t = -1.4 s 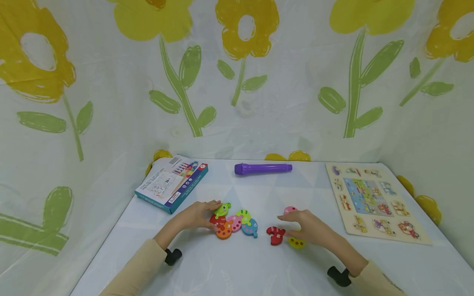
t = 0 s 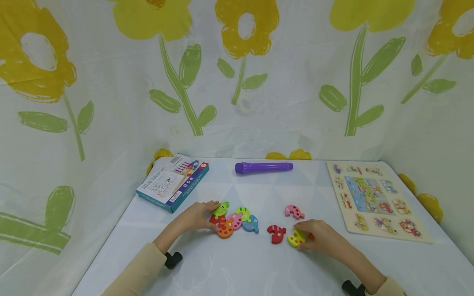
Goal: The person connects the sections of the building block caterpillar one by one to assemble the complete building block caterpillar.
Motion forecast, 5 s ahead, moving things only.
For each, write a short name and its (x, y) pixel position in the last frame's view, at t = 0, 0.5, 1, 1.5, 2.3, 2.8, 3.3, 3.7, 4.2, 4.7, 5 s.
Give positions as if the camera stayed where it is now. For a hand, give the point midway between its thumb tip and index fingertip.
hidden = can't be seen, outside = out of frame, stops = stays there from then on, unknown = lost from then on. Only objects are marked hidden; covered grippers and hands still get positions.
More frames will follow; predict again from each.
yellow dotted caterpillar block: (297, 238) (287, 235) (271, 233) (262, 232) (259, 232) stops
right hand: (295, 241) (286, 237) (269, 233) (260, 232) (256, 232) (257, 233) (256, 235) (261, 234) (270, 237) (278, 237) (277, 239)

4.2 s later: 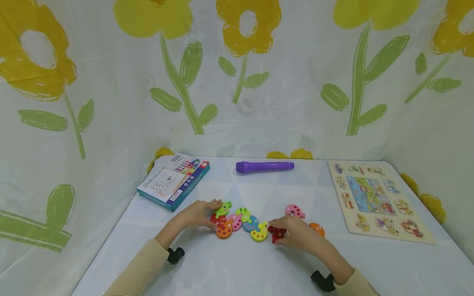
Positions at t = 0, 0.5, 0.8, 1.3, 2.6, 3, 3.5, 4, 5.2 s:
red striped caterpillar block: (277, 234) (277, 233) (277, 233) (276, 233) (268, 224) stops
right hand: (270, 236) (278, 237) (278, 239) (272, 238) (265, 226) (265, 226) (265, 227) (265, 227) (290, 218)

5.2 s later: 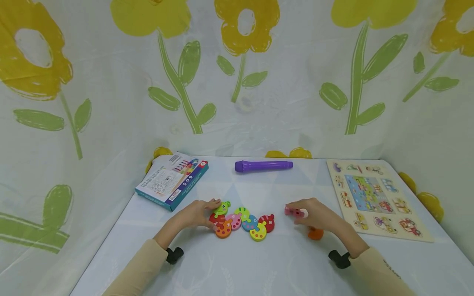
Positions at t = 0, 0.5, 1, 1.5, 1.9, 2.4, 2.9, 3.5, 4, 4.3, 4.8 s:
pink dotted caterpillar block: (295, 212) (294, 211) (293, 210) (292, 210) (287, 210) (281, 211) (276, 212) (274, 215) stops
right hand: (289, 217) (294, 214) (292, 214) (292, 213) (288, 213) (282, 215) (275, 216) (274, 219) (275, 218) (280, 218) (293, 221)

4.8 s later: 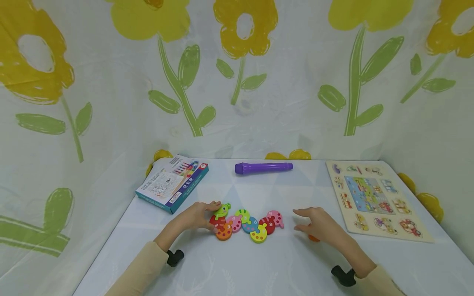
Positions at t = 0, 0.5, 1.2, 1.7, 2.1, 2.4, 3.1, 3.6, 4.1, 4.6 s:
orange caterpillar tail block: (314, 238) (314, 238) (316, 232) (314, 233) (304, 231) (294, 229) (287, 226) stops
right hand: (293, 222) (302, 226) (310, 234) (311, 235) (301, 233) (292, 232) (285, 230) stops

